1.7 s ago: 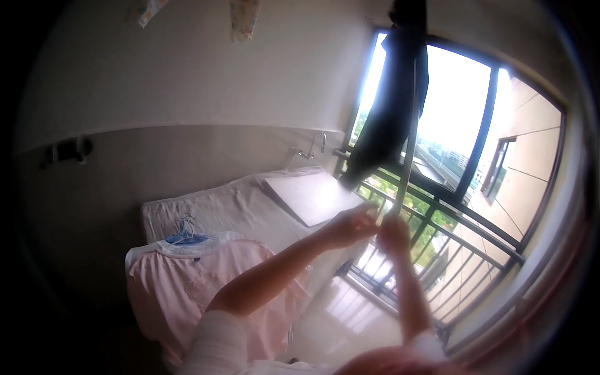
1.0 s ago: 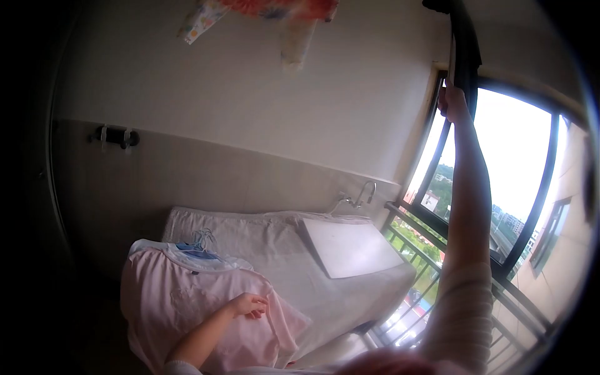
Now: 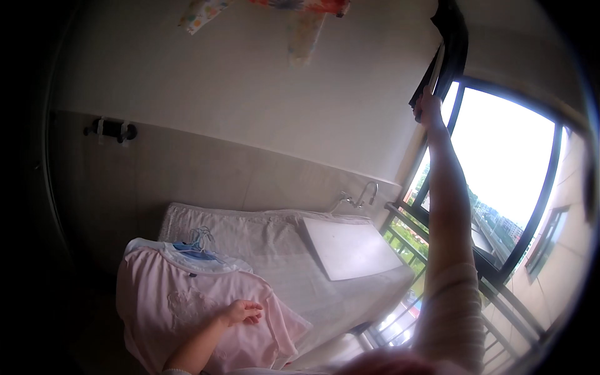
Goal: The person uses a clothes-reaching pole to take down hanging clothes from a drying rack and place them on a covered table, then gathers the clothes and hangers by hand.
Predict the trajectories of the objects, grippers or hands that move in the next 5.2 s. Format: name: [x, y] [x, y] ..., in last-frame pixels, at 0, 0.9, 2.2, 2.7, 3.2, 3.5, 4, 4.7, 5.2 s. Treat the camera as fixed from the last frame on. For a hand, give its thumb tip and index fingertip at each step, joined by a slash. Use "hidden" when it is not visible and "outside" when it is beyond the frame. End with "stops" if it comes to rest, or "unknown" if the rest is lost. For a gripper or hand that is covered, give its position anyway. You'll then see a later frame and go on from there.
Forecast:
metal clothes-reaching pole: [440, 56] [404, 166] outside [193, 365] outside outside outside outside [104, 270]
long black garment: [448, 52] outside stops
pink T-shirt: [202, 309] [202, 309] [202, 309] [202, 309] [190, 320] [192, 319] [190, 322] [181, 324] [176, 315]
right hand: [424, 86]/[423, 97] [391, 242]/[387, 253] outside unknown

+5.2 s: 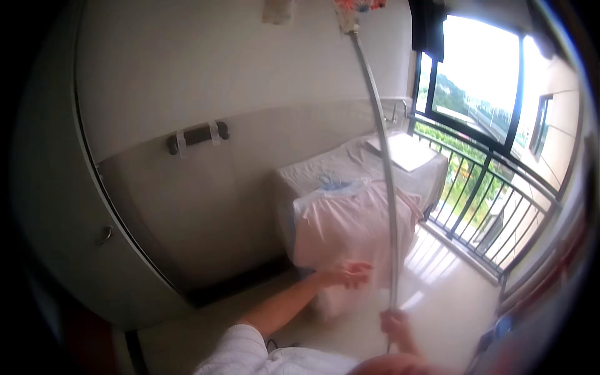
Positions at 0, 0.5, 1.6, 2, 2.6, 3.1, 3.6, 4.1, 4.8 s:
metal clothes-reaching pole: [388, 178] [348, 130] outside outside outside outside [235, 56] [277, 103] [435, 174]
white garment with colorful dots: [278, 11] [278, 11] [278, 11] [278, 11] outside outside [205, 71] [175, 125] [301, 176]
left hand: [368, 275]/[369, 274] [365, 229]/[368, 229] [230, 206]/[238, 201] [228, 205]/[234, 202] [236, 205]/[241, 204] [240, 211]/[245, 210] [193, 167]/[192, 158] [145, 88]/[147, 79] [262, 95]/[277, 99]
right hand: [383, 314]/[384, 317] [349, 319]/[347, 320] [288, 32]/[293, 43] [294, 33]/[295, 43] [292, 20]/[295, 28] [278, 17]/[282, 26] [238, 83]/[243, 91] [267, 158]/[270, 168] [406, 259]/[407, 268]

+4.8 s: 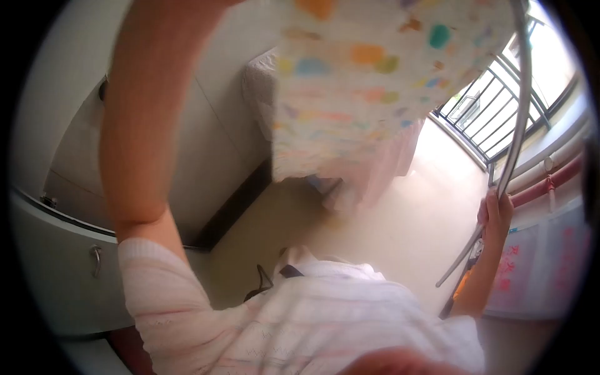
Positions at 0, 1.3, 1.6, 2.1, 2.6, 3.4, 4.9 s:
metal clothes-reaching pole: [524, 103] [477, 88] [474, 108] [397, 111] [380, 3] outside hidden
white garment with colorful dots: [375, 80] [370, 120] [360, 114] [361, 107] stops
right hand: [492, 192]/[488, 199] [428, 161]/[426, 169] [429, 172]/[427, 180] [389, 162]/[392, 168] [368, 213]/[368, 217] [460, 81]/[452, 92] unknown

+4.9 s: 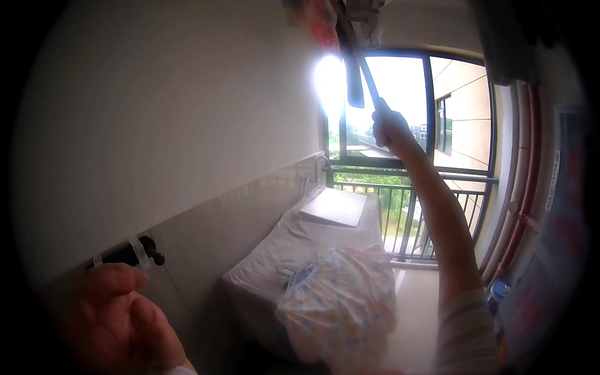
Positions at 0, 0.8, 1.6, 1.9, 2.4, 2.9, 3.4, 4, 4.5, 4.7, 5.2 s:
metal clothes-reaching pole: [364, 67] [321, 33] [312, 131] [401, 167] [523, 248] [545, 273] [511, 296] [444, 296] [414, 299] [394, 300] [494, 221]
red and blue floral garment: [314, 21] [245, 36] [222, 153] [275, 171] [450, 240] [484, 285] [494, 301] [386, 314] [336, 303] [338, 309] [338, 309]
left hand: [130, 303]/[95, 273] [167, 249]/[161, 235] [198, 234]/[193, 222] [199, 258]/[189, 241] [364, 312]/[370, 297] [421, 292]/[427, 283] [476, 267]/[469, 255] [352, 286]/[356, 287] [300, 283]/[294, 282] [379, 326]/[382, 321] [517, 259]/[519, 254]
right hand: [379, 99]/[378, 120] [330, 51]/[331, 72] [322, 164]/[321, 171] [405, 241]/[406, 250] [509, 320]/[509, 328] [525, 347]/[525, 354] [504, 354]/[506, 358] [456, 353]/[466, 358] [413, 354]/[418, 360] [400, 361]/[407, 366] outside

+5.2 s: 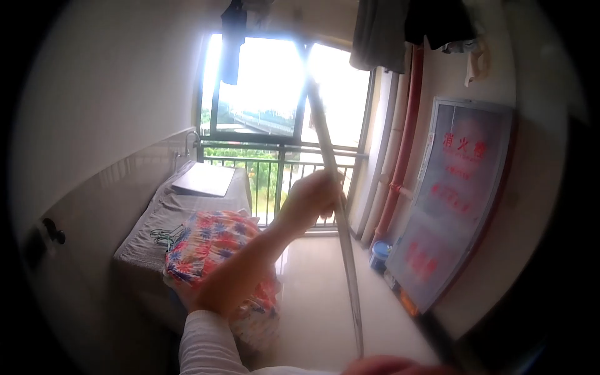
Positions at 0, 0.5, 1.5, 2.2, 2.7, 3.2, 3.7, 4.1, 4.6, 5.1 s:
metal clothes-reaching pole: [330, 169] [407, 126] [267, 4] outside [283, 113] [381, 218] [352, 264] [346, 248] [305, 269] [291, 223]
light grey shorts: [260, 11] [260, 11] [260, 11] outside [213, 116] [310, 248] [313, 275] [237, 254] [223, 258] [223, 258]
left hand: [338, 185]/[342, 184] [404, 177]/[397, 149] [214, 226]/[218, 216] [192, 233]/[197, 218] [203, 161]/[200, 149] [229, 227]/[233, 220] [280, 256]/[285, 257] [192, 238]/[193, 239] [197, 256]/[197, 255] [301, 231]/[303, 232]
right hand: [348, 359]/[351, 362] [394, 291]/[391, 298] [277, 42]/[272, 55] [250, 34]/[250, 48] [280, 175]/[286, 183] [374, 281]/[377, 287] [367, 310]/[375, 315] [341, 305]/[346, 312] [316, 315]/[324, 320] [337, 359]/[340, 361]

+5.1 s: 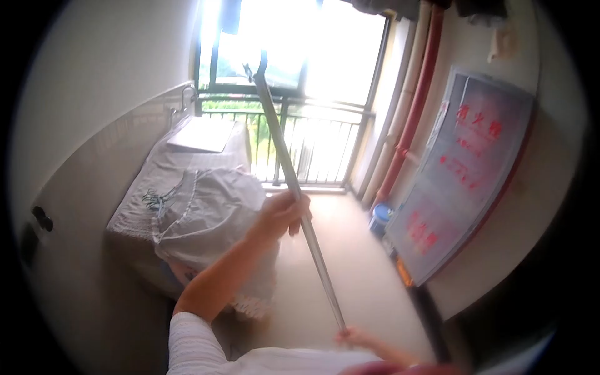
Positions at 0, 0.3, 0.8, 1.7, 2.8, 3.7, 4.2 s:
metal clothes-reaching pole: [293, 187] [379, 151] [546, 120] [519, 69] [480, 11] outside outside
black shorts: [480, 7] [480, 7] [480, 7] [480, 7] outside outside outside
dark grey tank top: [384, 7] [384, 7] [384, 7] [384, 7] [384, 7] [384, 7] outside
left hand: [305, 202]/[308, 203] [397, 120]/[397, 124] [451, 224]/[463, 204] [371, 240]/[376, 229] [358, 254]/[360, 245] [327, 265]/[325, 254] [303, 263]/[304, 255]
right hand: [334, 339]/[337, 340] [364, 346]/[367, 348] [494, 252]/[487, 257] [514, 112]/[511, 124] [482, 57]/[480, 72] [450, 40]/[445, 50] [424, 20]/[415, 28]

